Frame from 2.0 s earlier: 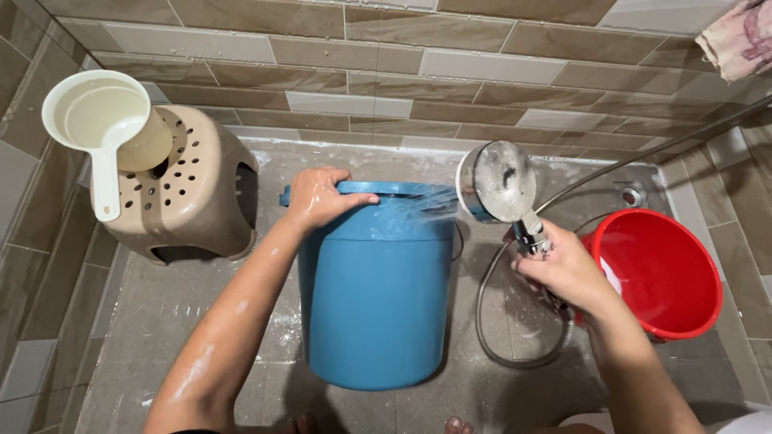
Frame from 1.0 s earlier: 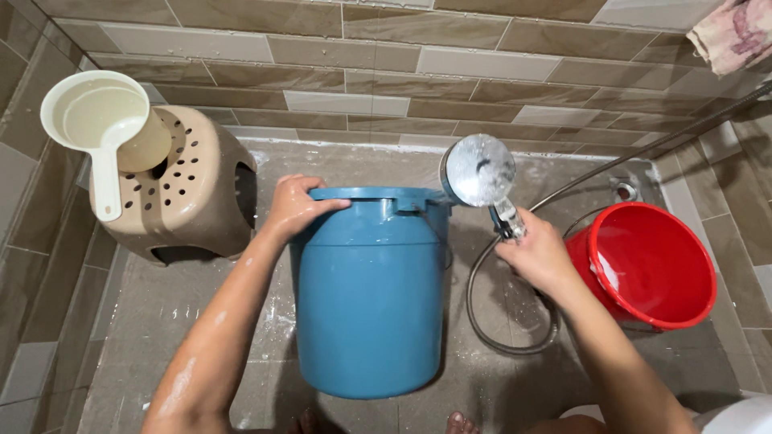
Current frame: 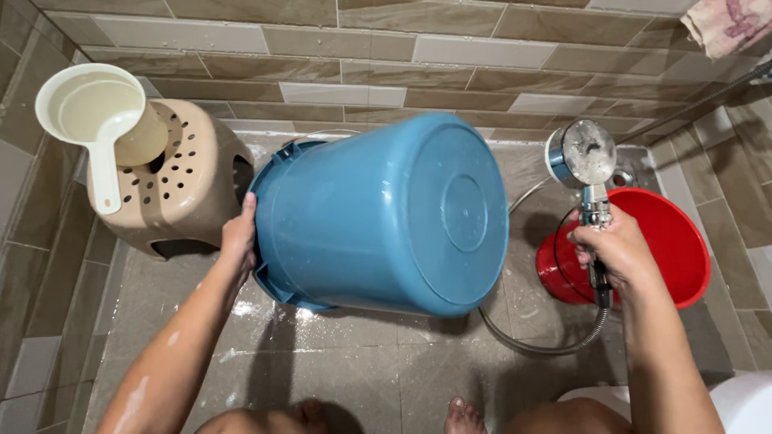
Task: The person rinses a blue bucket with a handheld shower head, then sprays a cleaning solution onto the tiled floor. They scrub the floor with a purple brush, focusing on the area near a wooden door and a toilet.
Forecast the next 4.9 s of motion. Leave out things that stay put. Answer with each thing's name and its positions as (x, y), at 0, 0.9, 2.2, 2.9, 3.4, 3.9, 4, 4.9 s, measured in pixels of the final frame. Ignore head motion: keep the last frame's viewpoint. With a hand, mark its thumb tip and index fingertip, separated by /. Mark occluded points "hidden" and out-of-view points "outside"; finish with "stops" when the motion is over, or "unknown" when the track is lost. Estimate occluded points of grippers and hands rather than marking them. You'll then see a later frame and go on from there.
blue plastic bucket: (376, 217) (435, 133) outside outside outside (737, 399) hidden hidden
chrome handheld shower head: (584, 162) (672, 184) (612, 228) (591, 219) (565, 204) (493, 174) (433, 164) (301, 174)
cream plastic water dipper: (100, 116) (100, 116) (100, 116) (100, 116) (100, 116) (100, 116) (100, 116) (130, 116)
left hand: (249, 195)/(267, 216) (391, 183)/(365, 173) outside outside outside (443, 183)/(448, 173) (345, 154)/(346, 146) (158, 189)/(100, 183)
right hand: (573, 235)/(574, 218) (624, 245)/(638, 229) (580, 277)/(590, 266) (561, 271)/(573, 259) (542, 257)/(551, 244) (495, 240)/(495, 222) (453, 232)/(446, 211) (311, 245)/(308, 223)

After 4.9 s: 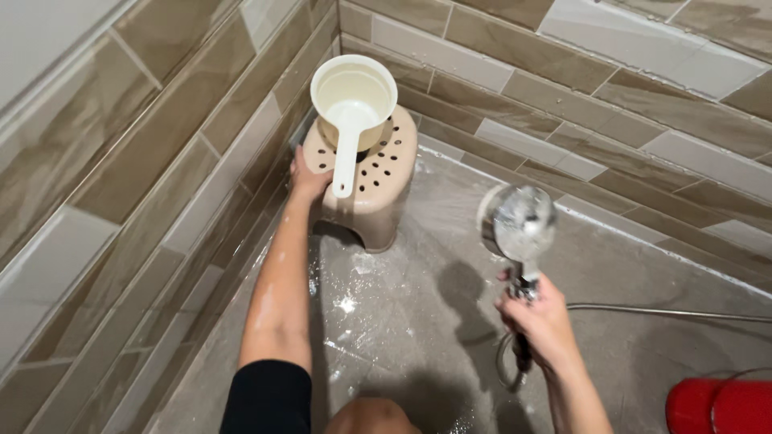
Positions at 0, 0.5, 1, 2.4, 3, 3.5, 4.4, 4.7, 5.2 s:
chrome handheld shower head: (519, 227) (611, 270) outside (669, 147) (562, 148) (452, 197) (593, 319) (637, 380) (591, 368)
beige plastic stool: (364, 175) (436, 205) (539, 237) (686, 290) stops
cream plastic water dipper: (353, 102) (453, 134) (590, 178) outside stops
left hand: (335, 169)/(293, 145) (416, 202)/(382, 164) (525, 245)/(495, 199) (501, 114)/(508, 109) (370, 195)/(371, 186) (495, 258)/(506, 250) (650, 380)/(637, 373) (699, 430)/(681, 422) (663, 409)/(642, 401)
right hand: (501, 299)/(503, 275) (575, 332)/(582, 308) outside (653, 270)/(689, 255) (537, 251)/(557, 217) (502, 267)/(487, 257) (745, 347)/(740, 327) outside outside

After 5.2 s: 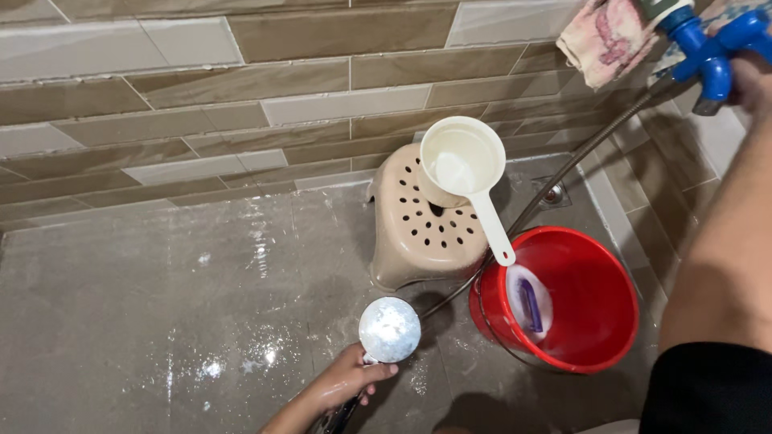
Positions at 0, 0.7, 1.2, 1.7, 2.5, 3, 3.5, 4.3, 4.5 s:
chrome handheld shower head: (388, 333) (426, 294) (448, 233) (457, 212) (462, 199) (462, 199) (462, 199) hidden hidden
red plastic bucket: (558, 299) (558, 299) (558, 299) (561, 295) (463, 340) (132, 393) (70, 377) (57, 380) (19, 398)
purple scrub brush: (530, 305) (530, 305) (530, 305) (530, 305) (530, 305) (530, 305) (530, 305) (133, 346) (132, 345)
left hand: (395, 370)/(393, 364) (425, 346)/(417, 314) (446, 273)/(430, 253) (435, 257)/(424, 219) (326, 301)/(317, 280) (112, 361)/(115, 347) outside (24, 429)/outside outside
right hand: (729, 37)/(726, 23) (706, 60)/(704, 46) (622, 205)/(631, 193) (496, 288)/(510, 276) (455, 398)/(484, 354) outside/(142, 423) outside (159, 386)/(140, 386) (159, 388)/(144, 388)

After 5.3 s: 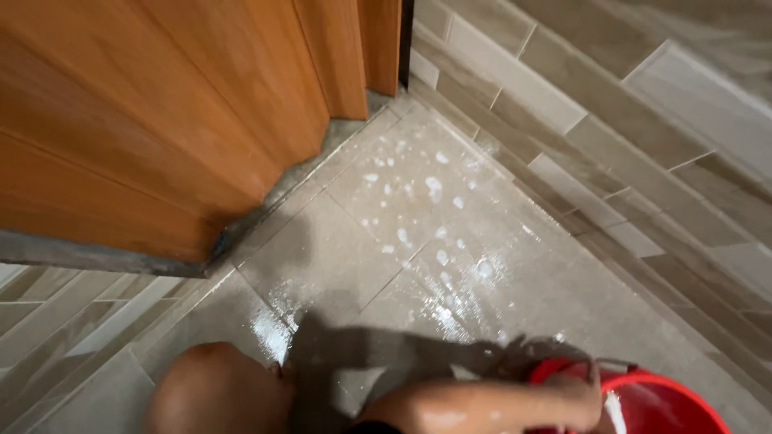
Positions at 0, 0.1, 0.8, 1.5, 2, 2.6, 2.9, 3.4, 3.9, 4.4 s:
red plastic bucket: (639, 400) (628, 399) (517, 340) hidden hidden hidden hidden hidden hidden hidden
purple scrub brush: (578, 425) (575, 426) (565, 316) (462, 265) (48, 378) (151, 325) (370, 224) (253, 239) (223, 194) (222, 186)
white spray bottle with yellow nozzle: hidden hidden hidden hidden hidden hidden hidden hidden (119, 193) (144, 204)
wooden folding door: (181, 115) (181, 115) (181, 115) (181, 115) (181, 115) (181, 115) (181, 115) (181, 49) (223, 36) (219, 35)
left hand: (604, 397)/(590, 363) (595, 374)/(578, 353) (457, 305)/(466, 290) (313, 274)/(314, 271) (22, 421)/(32, 424) (127, 367)/(121, 366) (202, 244)/(166, 242) (136, 204)/(76, 209) (157, 200)/(127, 200) (164, 204)/(132, 199)
right hand: (560, 374)/(566, 365) (543, 369)/(549, 358) (538, 319)/(553, 275) (425, 272)/(422, 236) (76, 386)/(18, 364) (164, 338)/(121, 315) (351, 248)/(344, 210) (266, 263)/(227, 211) (221, 216)/(184, 193) (210, 213)/(165, 183)

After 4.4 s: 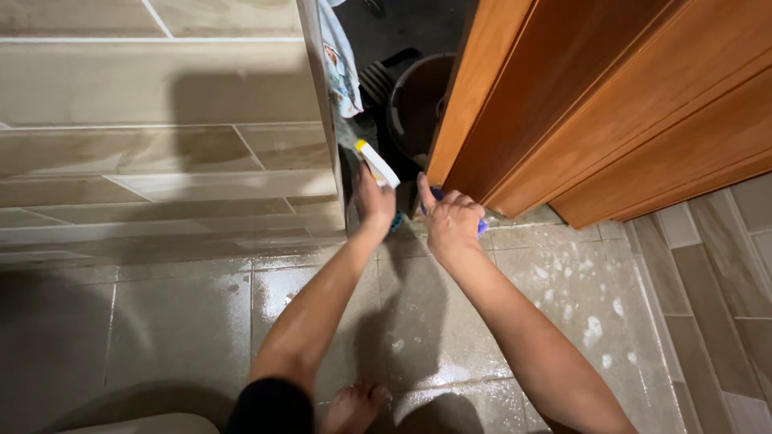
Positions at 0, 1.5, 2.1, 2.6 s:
purple scrub brush: (462, 212) hidden (507, 366) (507, 366)
white spray bottle with yellow nozzle: (379, 171) (474, 310) (481, 313) (473, 316)
wooden folding door: (603, 108) (546, 122) (546, 122) (572, 87)
small turquoise scrubber: (396, 221) (364, 201) (351, 190) hidden
left hand: (388, 180)/(370, 158) (381, 212)/(376, 204) (366, 187)/(362, 180) (417, 158)/(426, 117)
right hand: (430, 224)/(421, 175) (457, 323)/(461, 299) (464, 322)/(470, 304) (458, 328)/(463, 302)

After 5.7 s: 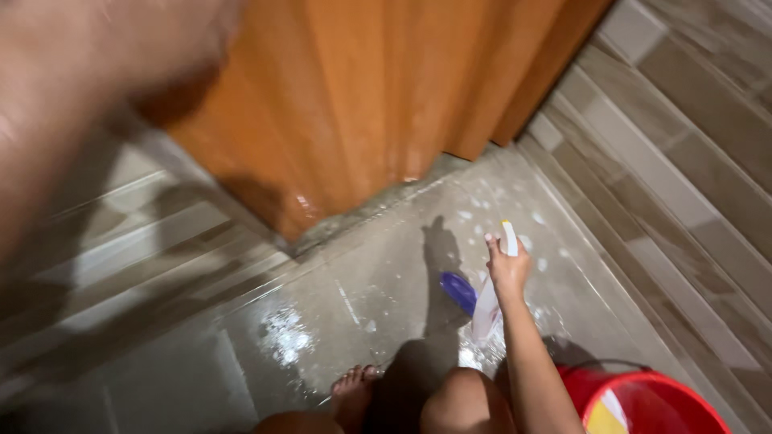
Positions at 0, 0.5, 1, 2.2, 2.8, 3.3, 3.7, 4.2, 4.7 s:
red plastic bucket: (639, 404) (639, 404) (639, 404) outside outside outside hidden hidden hidden
white spray bottle with yellow nozzle: (495, 283) (514, 275) (517, 274) (575, 370) (532, 338) (478, 306) (445, 314) (400, 326) (402, 339)
wooden folding door: (362, 96) (339, 124) stops
left hand: (323, 72)/(315, 69) (430, 250)/(428, 249) (459, 284)/(460, 282) outside (516, 295)/(515, 295) (399, 298)/(395, 302) (365, 213)/(367, 211) (356, 216)/(359, 210) (383, 209)/(386, 203)
right hand: (486, 237)/(495, 242) (504, 225)/(517, 229) (512, 233)/(524, 241) (579, 324)/(588, 329) (526, 301)/(536, 299) (459, 275)/(470, 276) (418, 299)/(430, 290) (376, 327)/(388, 315) (377, 345)/(387, 329)

